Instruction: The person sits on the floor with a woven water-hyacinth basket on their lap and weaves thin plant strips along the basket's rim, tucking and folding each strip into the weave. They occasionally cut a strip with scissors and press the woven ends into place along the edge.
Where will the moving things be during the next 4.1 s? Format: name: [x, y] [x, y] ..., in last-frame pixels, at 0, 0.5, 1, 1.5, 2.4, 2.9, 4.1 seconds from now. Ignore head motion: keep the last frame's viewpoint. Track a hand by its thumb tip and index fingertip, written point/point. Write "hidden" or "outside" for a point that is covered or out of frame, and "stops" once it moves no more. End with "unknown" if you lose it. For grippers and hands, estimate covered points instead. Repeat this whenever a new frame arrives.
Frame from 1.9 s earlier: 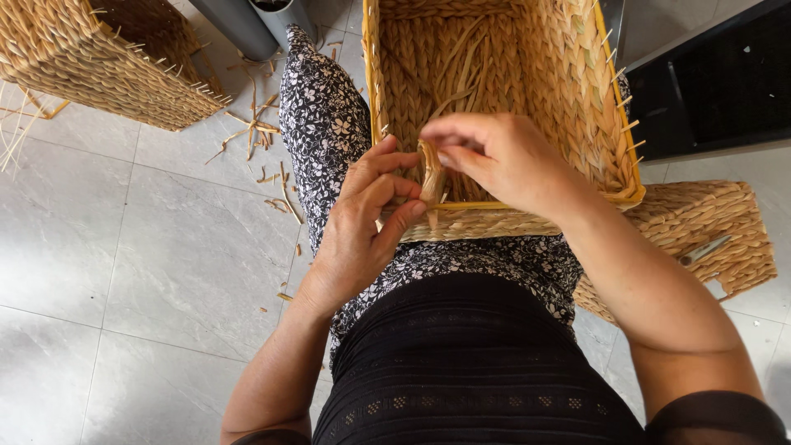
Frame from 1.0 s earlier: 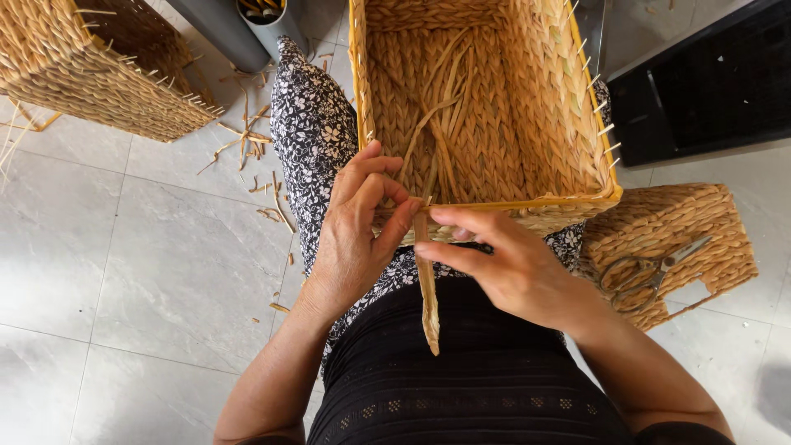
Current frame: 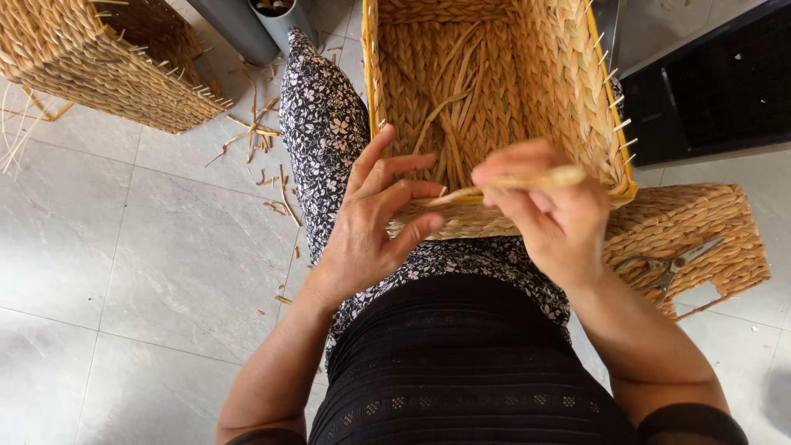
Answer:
short water-hyacinth strip: [509, 183] [438, 126] [432, 154] [434, 157] [438, 166] [467, 252] [438, 121]
left hand: [432, 218]/[431, 190] [427, 189]/[424, 188] [430, 210]/[421, 192] [426, 211]/[417, 191] [428, 192]/[419, 190] [433, 189]/[422, 189] [432, 209]/[426, 192]
right hand: [490, 180]/[484, 175] [454, 101]/[455, 91] [450, 128]/[438, 126] [448, 136]/[438, 132] [455, 226]/[457, 207] [498, 239]/[483, 232] [447, 130]/[440, 92]

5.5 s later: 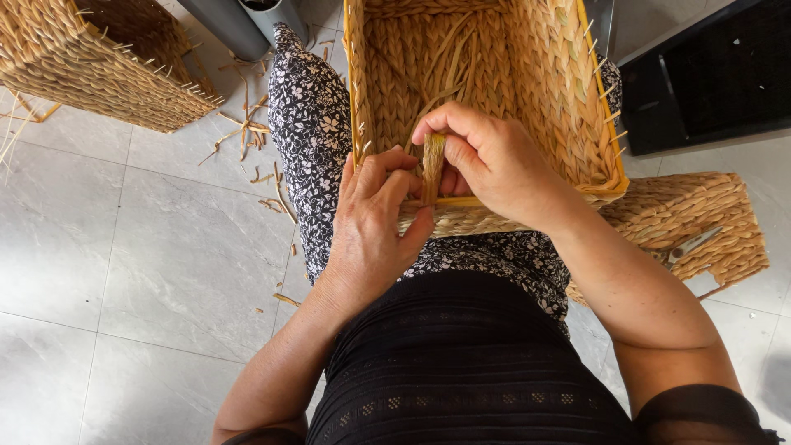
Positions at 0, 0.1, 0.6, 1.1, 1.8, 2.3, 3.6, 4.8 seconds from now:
short water-hyacinth strip: [433, 161] [432, 166] [435, 161] [435, 164] [432, 176] [447, 172] [508, 210] [476, 217]
left hand: [424, 210]/[414, 192] [425, 211]/[415, 192] [424, 212]/[411, 188] [424, 210]/[416, 190] [419, 213]/[412, 188] [430, 193]/[422, 192] [405, 208]/[437, 188] [438, 206]/[441, 178]
right hand: [443, 142]/[423, 139] [435, 163]/[416, 150] [439, 151]/[424, 144] [440, 154]/[429, 148] [436, 173]/[424, 164] [444, 219]/[475, 195] [508, 211]/[489, 206] [496, 223]/[482, 236]

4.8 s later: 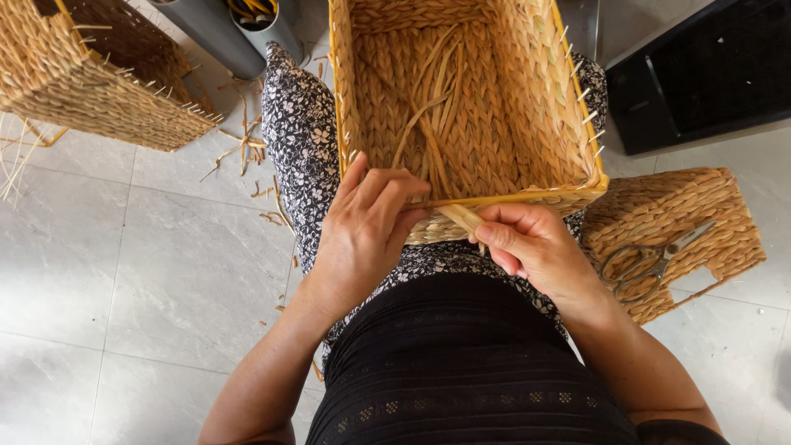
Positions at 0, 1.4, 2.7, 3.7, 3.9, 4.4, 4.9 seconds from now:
woven basket with yellow rim: [463, 101] [448, 64] [464, 99] [454, 94] [452, 94] [456, 99] [449, 96]
short water-hyacinth strip: [463, 219] [481, 222] [471, 243] hidden hidden hidden [452, 206]
metal scissors: [658, 258] [658, 258] [658, 258] [586, 236] [584, 242] [582, 236] [579, 230]
left hand: [425, 209]/[426, 182] [425, 211]/[419, 192] [435, 225]/[437, 207] [436, 213]/[432, 183] [437, 209]/[434, 182] [435, 214]/[432, 192] [430, 210]/[423, 184]
right hand: [484, 225]/[472, 238] [504, 233]/[487, 232] [706, 234]/[714, 232] [494, 230]/[462, 211] [492, 231]/[465, 215] [486, 235]/[464, 219] [502, 208]/[477, 178]

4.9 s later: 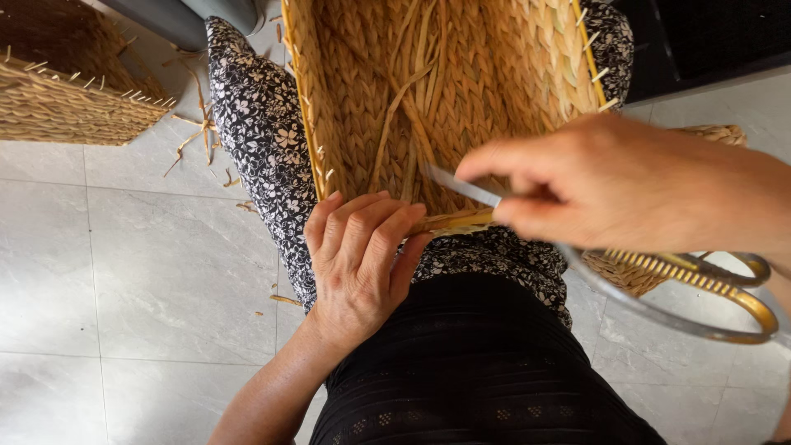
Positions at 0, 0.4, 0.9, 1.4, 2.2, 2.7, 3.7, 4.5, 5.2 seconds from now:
woven basket with yellow rim: [439, 93] [433, 85] [441, 92] [460, 105] [461, 101] [460, 93] [459, 93] [456, 94] [433, 83]
short water-hyacinth strip: [451, 224] [453, 226] [456, 228] [458, 230] [498, 210] [483, 217] [490, 212] [522, 206] [512, 235]
metal scissors: [599, 247] [758, 216] [683, 243] [684, 266] stops
left hand: [427, 228]/[416, 202] [415, 219]/[409, 213] [407, 226]/[408, 213] [427, 224]/[433, 216] [427, 233]/[460, 215] [457, 217]/[463, 204] [454, 224]/[478, 199] [491, 214]/[482, 208] [480, 237]/[495, 220]
right hand: [509, 221]/[476, 181] [764, 160]/outside [692, 199]/[724, 189] [474, 245]/[488, 192] [518, 208]/[493, 210] [486, 238]/[494, 194] [528, 225]/[511, 212] [586, 197]/[554, 199] [463, 114]/[461, 111]

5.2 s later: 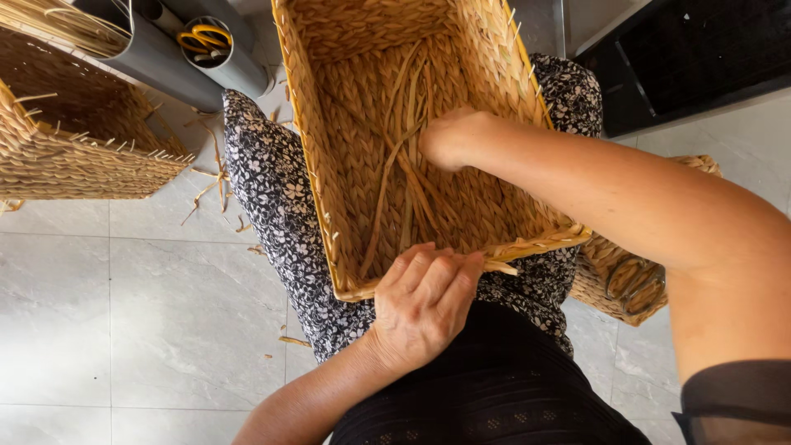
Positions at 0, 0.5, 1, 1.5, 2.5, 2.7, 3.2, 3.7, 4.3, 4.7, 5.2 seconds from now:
woven basket with yellow rim: [418, 138] [407, 124] [414, 135] [425, 135] [431, 155] [433, 153] [436, 153] [435, 149] stops
short water-hyacinth strip: [497, 266] [501, 261] [496, 260] [496, 264] [490, 272] [492, 272] [491, 268] [489, 242] hidden hidden hidden
long water-hyacinth strip: hidden [419, 164] [430, 141] outside [650, 213] [647, 211] [546, 246] [501, 241] [510, 233] [491, 185] [594, 117]
left hand: [469, 269]/[480, 253] [473, 269]/[481, 248] [469, 264]/[475, 253] [467, 260]/[474, 255] [443, 267]/[462, 231] [467, 265]/[467, 234] [469, 254]/[472, 245] [477, 252]/[469, 244] [483, 237]/[478, 233] [479, 258]/[479, 242] [483, 258]/[482, 232]
right hand: [452, 158]/[450, 155] [420, 141]/[407, 135] [444, 112]/[453, 117] [646, 92]/[633, 73] [632, 213]/[631, 205] [627, 212]/[625, 206] [505, 281]/[514, 264] [499, 239]/[508, 234] [538, 250]/[530, 244] [488, 172]/[483, 173] [468, 196]/[463, 197]

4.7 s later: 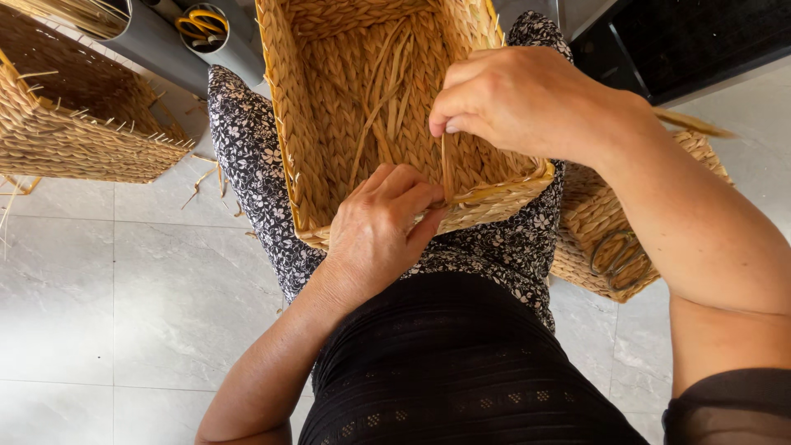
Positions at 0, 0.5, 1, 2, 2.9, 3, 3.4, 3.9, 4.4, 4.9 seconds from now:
long water-hyacinth strip: [450, 142] [552, 73] [463, 212] [445, 238] [523, 213] [559, 213] [550, 126] [449, 204] [466, 230] [505, 262]
left hand: [440, 215]/[438, 198] [443, 215]/[441, 188] [448, 208]/[436, 197] [440, 215]/[437, 200] [432, 214]/[440, 197] [435, 217]/[435, 196] [440, 209]/[453, 184] [454, 202]/[441, 201] [434, 213]/[435, 196] [447, 216]/[452, 192]
right hand: [448, 130]/[444, 132] [438, 162]/[435, 165] [480, 229]/[478, 220] [459, 252]/[463, 250] [540, 220]/[501, 215] [533, 174]/[490, 176] [559, 106]/[495, 122] [465, 238]/[466, 206] [491, 240]/[486, 247] [537, 249]/[515, 253]

